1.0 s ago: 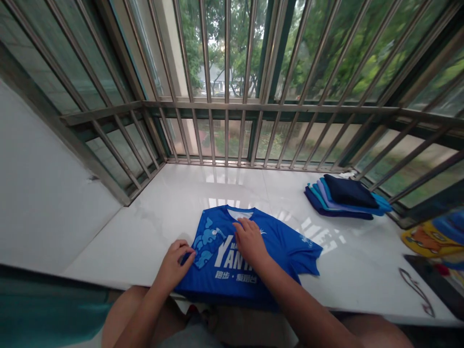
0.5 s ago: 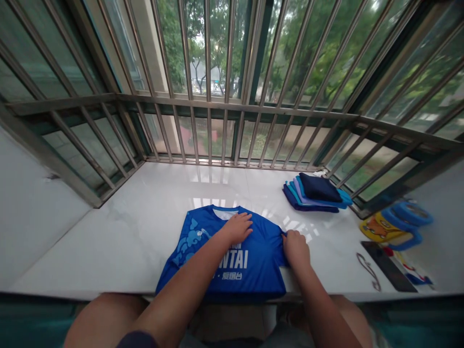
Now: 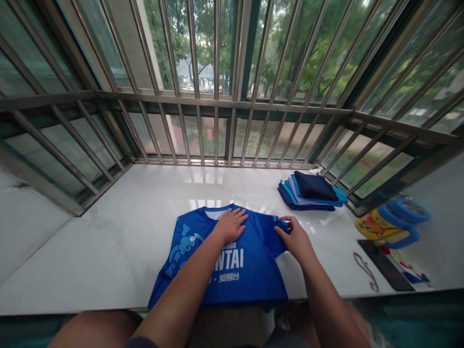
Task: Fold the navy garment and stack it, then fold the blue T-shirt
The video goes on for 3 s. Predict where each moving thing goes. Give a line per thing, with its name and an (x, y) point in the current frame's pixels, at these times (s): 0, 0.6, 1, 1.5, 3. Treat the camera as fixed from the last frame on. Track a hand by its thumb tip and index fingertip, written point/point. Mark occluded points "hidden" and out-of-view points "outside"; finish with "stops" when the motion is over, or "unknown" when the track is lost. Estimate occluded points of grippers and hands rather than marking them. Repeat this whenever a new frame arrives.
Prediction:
blue printed T-shirt: (220, 256) (218, 256) (216, 256) (219, 257) (216, 272)
left hand: (245, 226)/(249, 216) (247, 223)/(247, 217) (249, 210)/(247, 206) (184, 216)/(184, 211) (180, 262)/(188, 246)
right hand: (275, 227)/(278, 220) (272, 250)/(274, 251) (269, 251)/(271, 253) (255, 213)/(254, 208) (250, 257)/(244, 241)

